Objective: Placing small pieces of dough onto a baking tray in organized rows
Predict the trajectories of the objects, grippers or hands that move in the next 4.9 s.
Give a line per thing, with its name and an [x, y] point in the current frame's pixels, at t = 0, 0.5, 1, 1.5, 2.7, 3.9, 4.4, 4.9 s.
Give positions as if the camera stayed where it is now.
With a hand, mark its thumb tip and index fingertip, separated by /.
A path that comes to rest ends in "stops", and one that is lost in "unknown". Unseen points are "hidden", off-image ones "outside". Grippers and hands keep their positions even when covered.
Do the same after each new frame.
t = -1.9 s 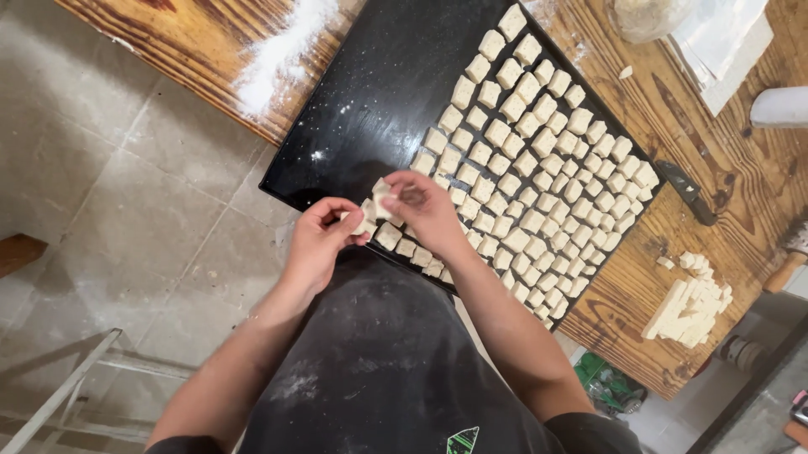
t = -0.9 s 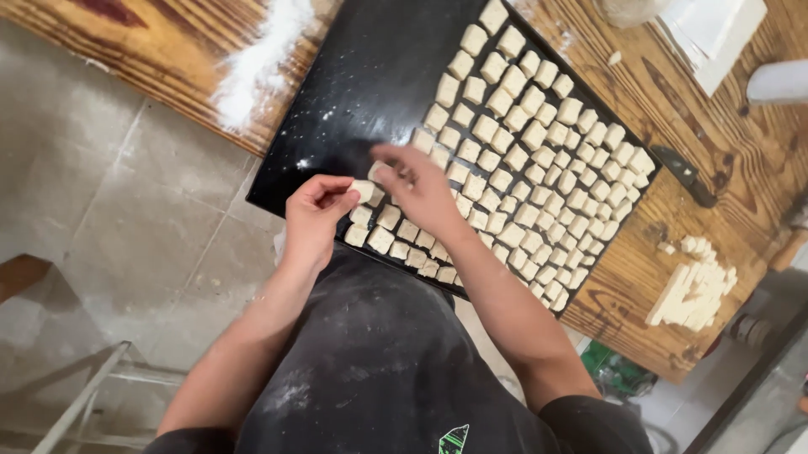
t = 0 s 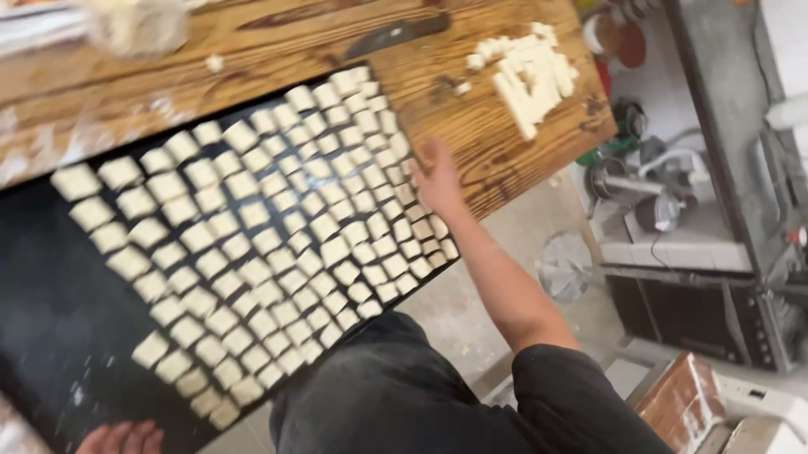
long scored dough strip: [515, 105] [511, 108] [501, 96] [458, 203] [227, 372] [174, 416] [154, 397] [132, 364]
right hand: [410, 161]/[424, 140] [508, 125]/[535, 130] [510, 107]/[518, 103] [465, 186]/[452, 192] [236, 367]/[215, 354] [157, 376]/[148, 349] [97, 372]/[98, 358] [79, 317]/[72, 309]

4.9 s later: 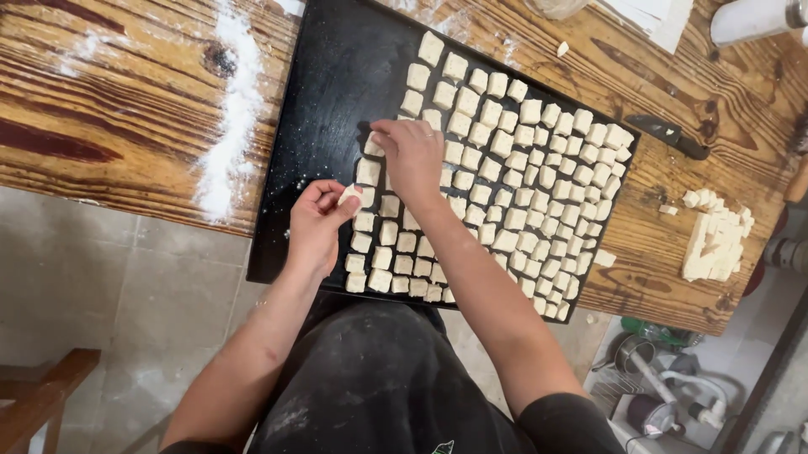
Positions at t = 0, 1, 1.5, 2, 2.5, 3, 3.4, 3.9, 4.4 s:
short dough chunk: [605, 259] [605, 259] [601, 265] [545, 244] [402, 237] [345, 203] [364, 170] [368, 111] [382, 56]
left hand: [359, 198]/[344, 188] [319, 207]/[316, 196] [387, 211]/[394, 206] [534, 249]/[532, 239] [401, 219]/[411, 207] [350, 217]/[341, 188] [364, 172]/[349, 142] [368, 116]/[355, 105] [376, 63]/[368, 47]
right hand: [371, 138]/[372, 129] [530, 155]/[542, 142] [597, 260]/[605, 257] [564, 253]/[552, 238] [419, 223]/[418, 198] [386, 84]/[388, 70] [375, 119]/[371, 111] [377, 54]/[379, 41] [385, 39]/[379, 31]

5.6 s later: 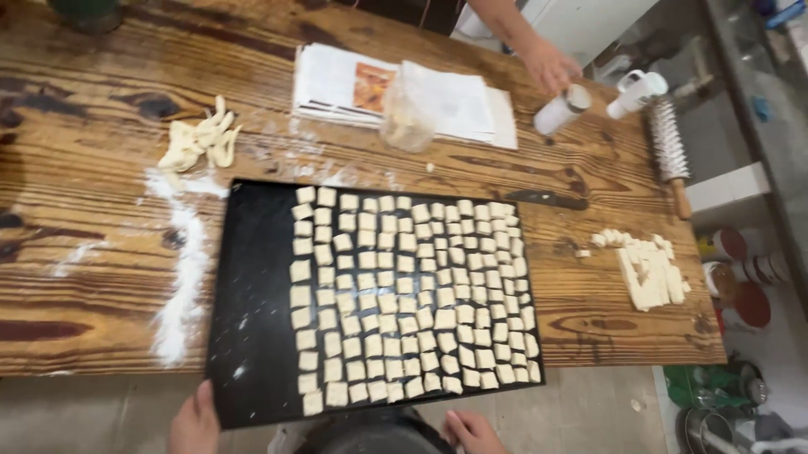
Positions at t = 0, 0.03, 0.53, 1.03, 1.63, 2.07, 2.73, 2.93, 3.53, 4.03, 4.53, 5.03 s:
black baking tray: [372, 296] [371, 299] [312, 361] [314, 342] [387, 359] [403, 346] [430, 324] stops
small dough cube: [598, 238] [598, 238] [598, 238] [598, 238] [598, 238] [598, 238] [598, 238] [598, 238] [593, 244] [591, 321] [568, 372] [537, 408]
small dough cube: [610, 236] [610, 236] [610, 236] [610, 236] [610, 236] [610, 236] [610, 236] [610, 236] [590, 280] [572, 321] [529, 394] [519, 424]
right hand: [448, 404]/[442, 433] [462, 406]/[452, 433] [476, 358]/[467, 367] outside outside/[500, 452] [581, 399]/[598, 382] [640, 356]/[635, 341] [615, 298]/[613, 278] [606, 253]/[595, 239] [602, 336]/[587, 311] [577, 377]/[568, 363] [545, 414]/[543, 400]

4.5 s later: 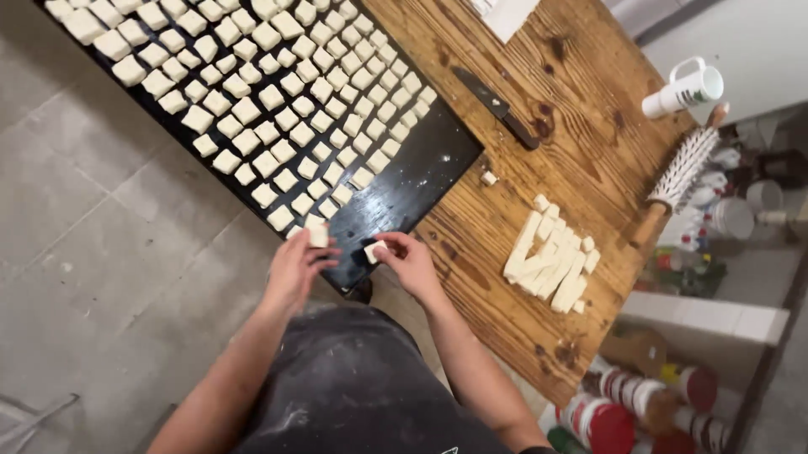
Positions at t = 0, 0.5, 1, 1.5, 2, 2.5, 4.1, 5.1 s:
small dough cube: [375, 252] [314, 249] [309, 245] stops
small dough cube: [318, 235] [287, 251] [328, 231] [333, 229] [325, 226] stops
long scored dough strip: [521, 245] [521, 245] [521, 245] [521, 245] [521, 245] [524, 240] [311, 187] [259, 177]
left hand: [309, 227]/[321, 223] [286, 254]/[280, 237] [271, 226]/[270, 215] [271, 226]/[272, 223] [466, 239]/[474, 242] [516, 272]/[514, 248] [323, 211]/[321, 183] [275, 207]/[273, 175]
right hand: [372, 249]/[375, 232] [306, 243]/[316, 232] [326, 216]/[332, 205] [347, 217]/[354, 207] [533, 232]/[536, 203] [530, 238]/[532, 221] [362, 208]/[358, 199] [353, 210]/[361, 198]

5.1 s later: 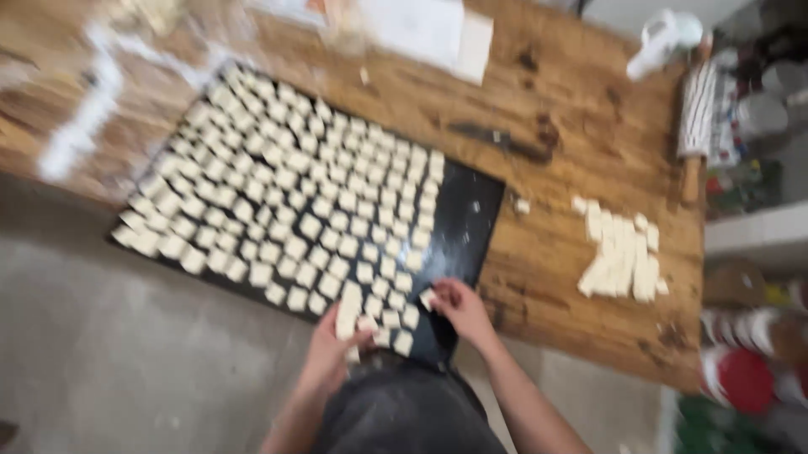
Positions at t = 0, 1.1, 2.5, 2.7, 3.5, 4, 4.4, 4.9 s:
long scored dough strip: [348, 311] [390, 315] [413, 293] [412, 286] [424, 266] [448, 214] hidden hidden
small dough cube: [579, 203] [579, 203] [579, 203] [579, 203] [579, 203] [579, 203] [579, 203] [532, 216]
left hand: [375, 333]/[358, 303] [394, 314]/[395, 301] [413, 290]/[415, 281] [413, 288]/[411, 275] [431, 267]/[419, 260] [434, 239]/[420, 223] [405, 281]/[408, 277] [457, 272]/[459, 260]
right hand: [433, 300]/[433, 286] [422, 286]/[429, 278] [436, 252]/[442, 244] [434, 256]/[438, 247] [438, 231]/[443, 224] [445, 213]/[447, 206] [543, 193]/[547, 180] [529, 222]/[542, 205]

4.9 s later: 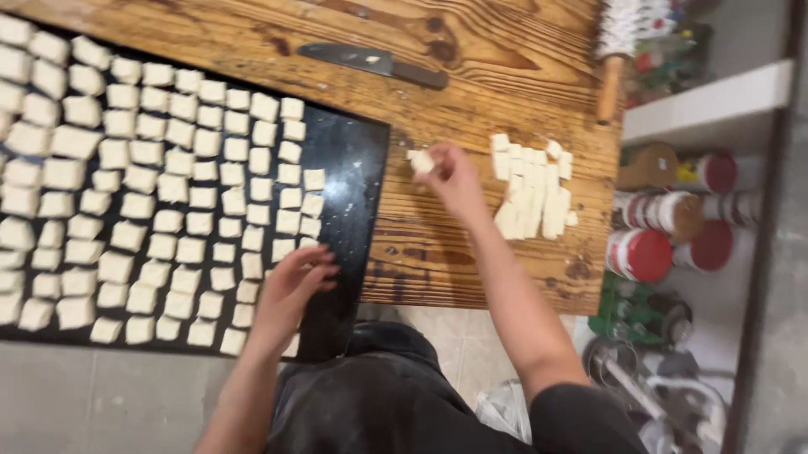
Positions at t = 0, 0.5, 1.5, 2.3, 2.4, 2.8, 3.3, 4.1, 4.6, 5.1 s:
tiny dough piece: [412, 155] [414, 158] [321, 128] [319, 130] [319, 130] [319, 130] [319, 130] hidden hidden hidden
small dough cube: [423, 163] [293, 247] [315, 156] [315, 156] [315, 156] [315, 156] [315, 156] hidden hidden hidden
short scored dough strip: [501, 159] [501, 159] [501, 159] [498, 168] [497, 170] [438, 227] [305, 339] [292, 362] [297, 339] [309, 308]
left hand: [321, 270]/[325, 251] [296, 251]/[301, 235] [303, 234]/[301, 209] [331, 283]/[337, 265] [341, 286]/[346, 267] [380, 288]/[376, 262] [309, 336]/[308, 321] [292, 375]/[282, 351] [295, 351]/[285, 331] [264, 351]/[266, 335]
right hand: [415, 178]/[429, 153] [413, 167]/[412, 155] [316, 131]/[317, 118] [496, 178]/[503, 152] [495, 185]/[500, 156] [437, 238]/[433, 204] [319, 324]/[316, 304] [290, 354]/[291, 342] [296, 337]/[293, 332] [307, 309]/[309, 300]

